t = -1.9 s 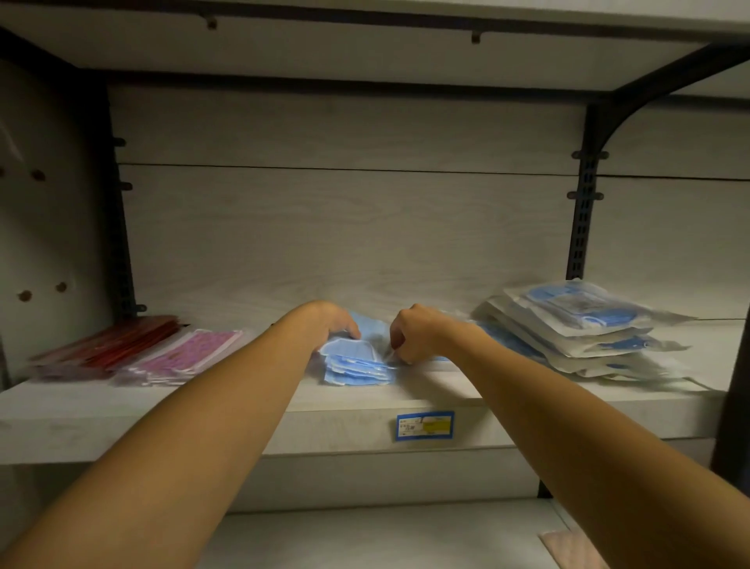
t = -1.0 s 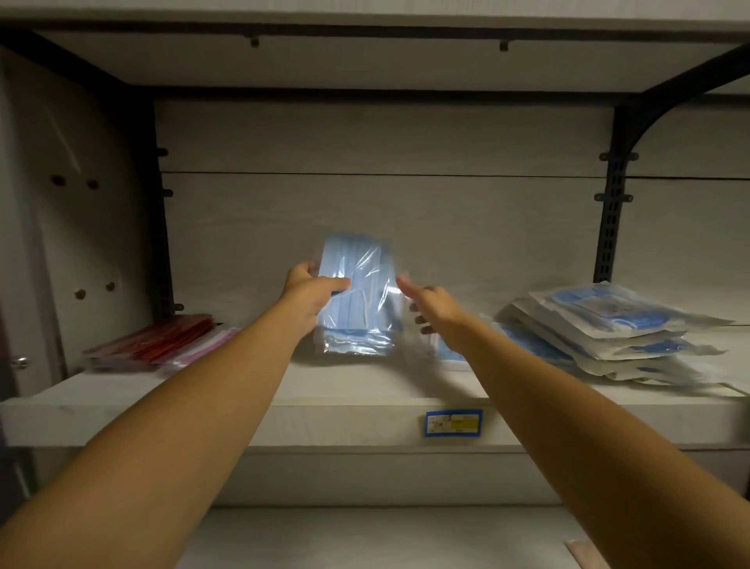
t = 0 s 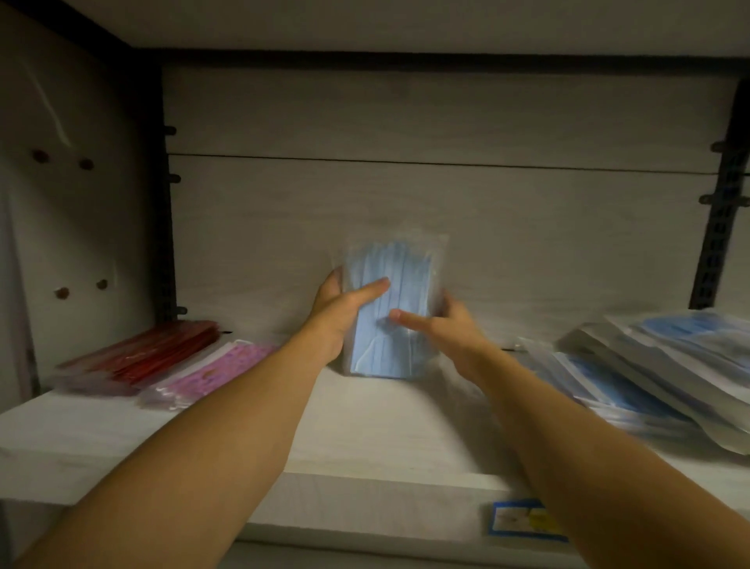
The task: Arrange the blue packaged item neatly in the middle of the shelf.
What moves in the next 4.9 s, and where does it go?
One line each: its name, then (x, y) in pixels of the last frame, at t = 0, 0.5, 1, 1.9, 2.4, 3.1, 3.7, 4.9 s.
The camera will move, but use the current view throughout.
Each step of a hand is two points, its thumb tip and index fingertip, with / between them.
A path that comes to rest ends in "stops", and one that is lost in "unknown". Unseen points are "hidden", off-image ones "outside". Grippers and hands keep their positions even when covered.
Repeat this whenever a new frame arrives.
stack of plain light blue mask packets: (391, 307) (387, 302) (391, 310) (396, 316) (396, 312) (398, 308) (393, 315) (373, 286)
left hand: (388, 287)/(372, 272) (380, 270)/(367, 257) (378, 267)/(366, 245) (376, 274)/(368, 260) (378, 291)/(369, 268) (380, 302)/(372, 276) (383, 306)/(373, 289) (352, 271)/(343, 275)
right hand: (393, 313)/(404, 294) (400, 282)/(412, 275) (396, 282)/(410, 276) (396, 307)/(414, 291) (398, 312)/(412, 290) (401, 316)/(415, 294) (388, 314)/(402, 300) (391, 289)/(405, 279)

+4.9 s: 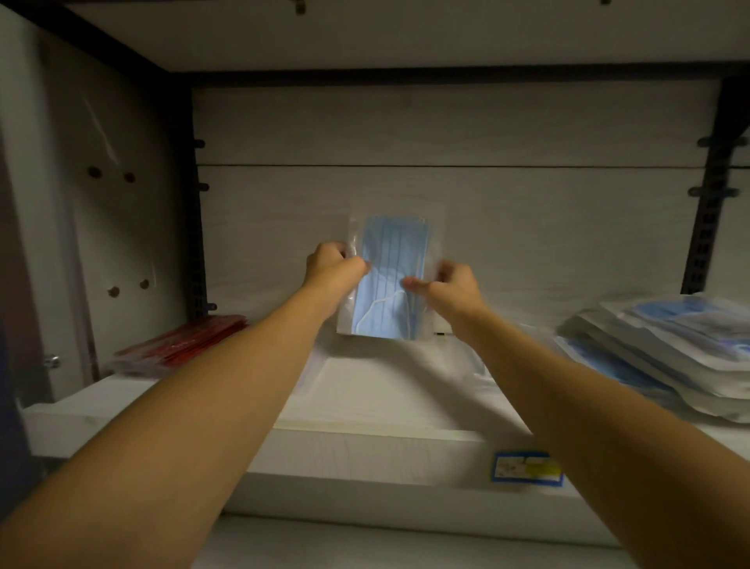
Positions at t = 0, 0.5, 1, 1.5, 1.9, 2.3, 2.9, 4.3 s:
stack of plain light blue mask packets: (390, 276) (374, 311) (373, 369) stops
stack of blue mask packets with dark print: hidden hidden (538, 368) (538, 368) (538, 368) (538, 368) (538, 368) (564, 374)
left hand: (367, 266)/(359, 270) (352, 301)/(336, 287) (358, 359)/(341, 344) (352, 330)/(332, 334) (349, 316)/(335, 335) (351, 317)/(340, 318) (416, 322)/(405, 320) (504, 357)/(480, 352)
right hand: (403, 282)/(415, 273) (382, 304)/(408, 303) (389, 365)/(415, 363) (402, 330)/(421, 344) (415, 325)/(420, 337) (414, 326)/(413, 336) (548, 328)/(552, 332) (570, 374)/(569, 360)

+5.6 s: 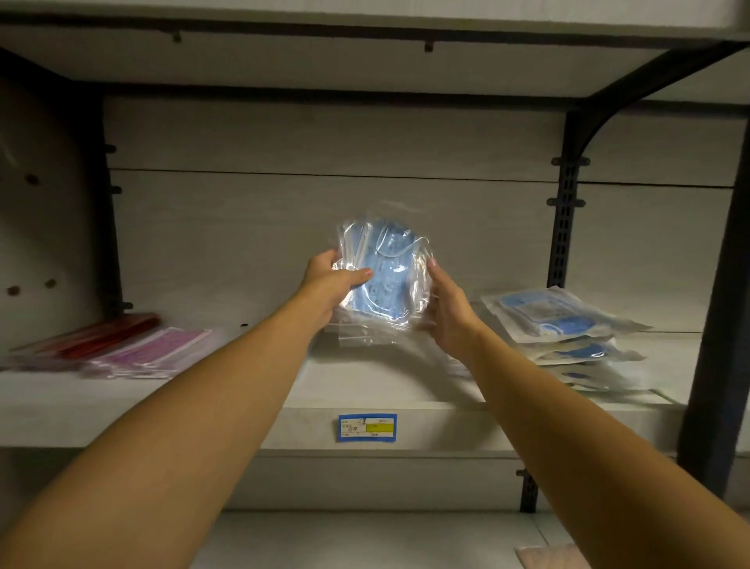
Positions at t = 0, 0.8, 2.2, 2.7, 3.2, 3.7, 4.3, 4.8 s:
stack of blue mask packets with dark print: (384, 277) (372, 284) (376, 286) (382, 288) (374, 291) stops
left hand: (381, 273)/(346, 254) (355, 289)/(349, 276) (367, 289)/(346, 261) (367, 306)/(365, 276) (357, 289)/(357, 271) (361, 290)/(356, 268) (365, 295)/(361, 280) (367, 292)/(364, 278)
right hand: (420, 265)/(403, 282) (374, 307)/(389, 291) (385, 294)/(398, 281) (385, 300)/(394, 286) (381, 299)/(395, 285) (381, 300)/(391, 286) (383, 303)/(394, 295) (381, 295)/(391, 289)

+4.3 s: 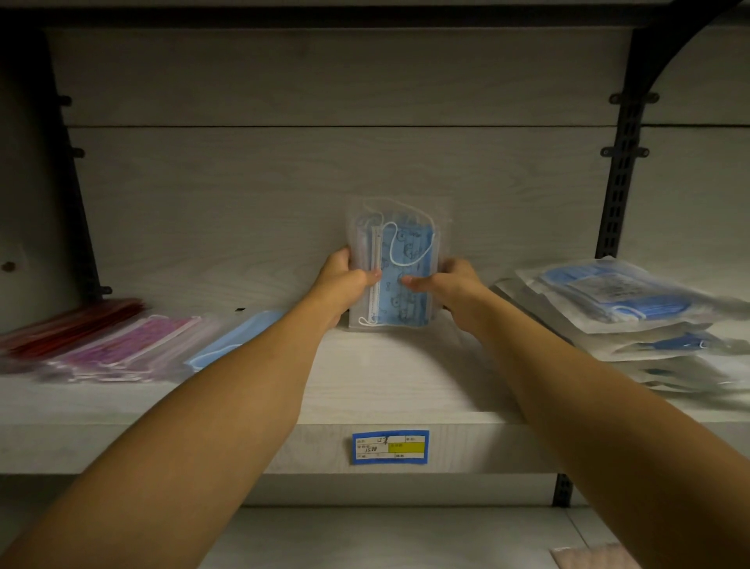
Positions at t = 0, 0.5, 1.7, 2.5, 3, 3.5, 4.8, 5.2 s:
stack of blue mask packets with dark print: (398, 267) (393, 262) (385, 252) (390, 270) (392, 276) (377, 332) (372, 344) (414, 352)
left hand: (379, 272)/(373, 253) (382, 268)/(377, 251) (383, 266)/(371, 243) (378, 278)/(372, 253) (382, 279)/(369, 275) (350, 319)/(349, 312) (345, 327)/(340, 331) (353, 300)/(346, 288)
right hand: (401, 281)/(413, 270) (398, 271)/(410, 264) (404, 278)/(409, 267) (399, 298)/(410, 288) (403, 280)/(414, 276) (383, 315)/(407, 314) (413, 322)/(418, 326) (453, 283)/(454, 284)

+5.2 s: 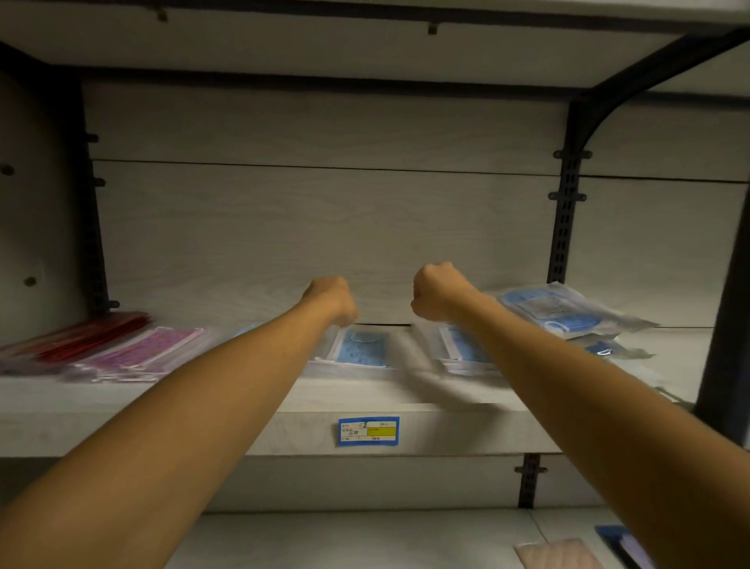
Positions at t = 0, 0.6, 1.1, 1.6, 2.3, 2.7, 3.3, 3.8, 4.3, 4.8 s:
stack of blue mask packets with purple pattern: (463, 347) (463, 347) (476, 344) (433, 319) (420, 317) (427, 312) (426, 283) (432, 287) (421, 290) (423, 281)
pile of white-edged blue mask packs: (580, 338) (580, 338) (561, 348) (556, 357) (600, 335) (648, 336) (637, 347) stops
single white-edged blue mask pack: (553, 310) hidden hidden (527, 333) (512, 367) (553, 367) (484, 369) stops
left hand: (340, 316)/(334, 306) (447, 332)/(428, 340) (453, 343)/(445, 337) (403, 316)/(410, 315) (397, 321)/(400, 315) (406, 317)/(401, 308) (409, 292)/(392, 274) (406, 299)/(402, 272) (397, 309)/(392, 290) (408, 299)/(401, 274)
right hand: (424, 303)/(426, 304) (507, 303)/(506, 302) (514, 311)/(509, 310) (485, 297)/(495, 297) (473, 373)/(494, 349) (515, 338)/(520, 330) (432, 312)/(443, 297) (427, 312)/(433, 292) (424, 329)/(429, 304) (423, 314)/(433, 292)

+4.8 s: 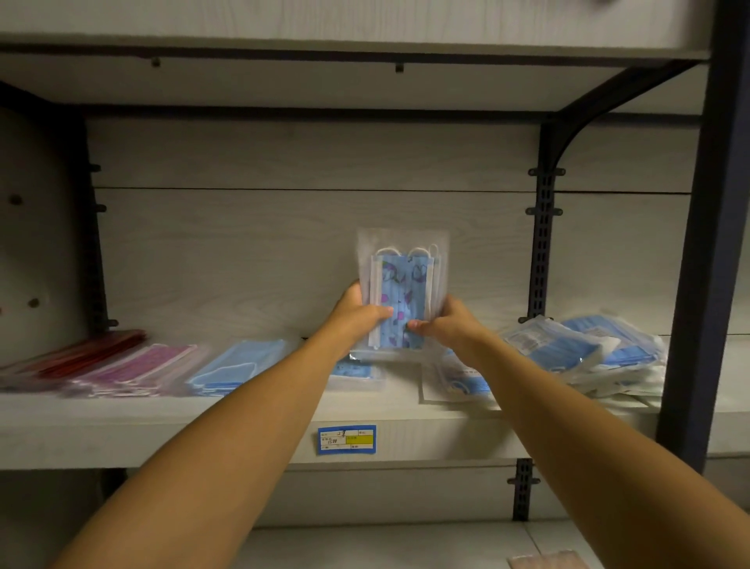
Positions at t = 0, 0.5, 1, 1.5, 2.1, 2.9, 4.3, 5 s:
stack of blue mask packets with purple pattern: (402, 296) (403, 295) (400, 297) (401, 299) (385, 296) (370, 297) (391, 301) (409, 308)
single white-edged blue mask pack: (459, 379) (459, 379) (459, 379) (459, 379) (466, 371) (454, 361) (486, 374) (486, 374)
left hand: (390, 313)/(384, 289) (392, 311)/(387, 288) (398, 316)/(384, 301) (389, 308)/(380, 293) (374, 305)/(367, 291) (360, 304)/(351, 290) (378, 313)/(374, 297) (393, 303)/(374, 296)
right hand: (405, 327)/(415, 305) (406, 328)/(413, 308) (409, 335)/(420, 307) (415, 331)/(424, 307) (467, 344)/(477, 343) (440, 351)/(471, 343) (440, 302)/(453, 296) (413, 317)/(437, 305)

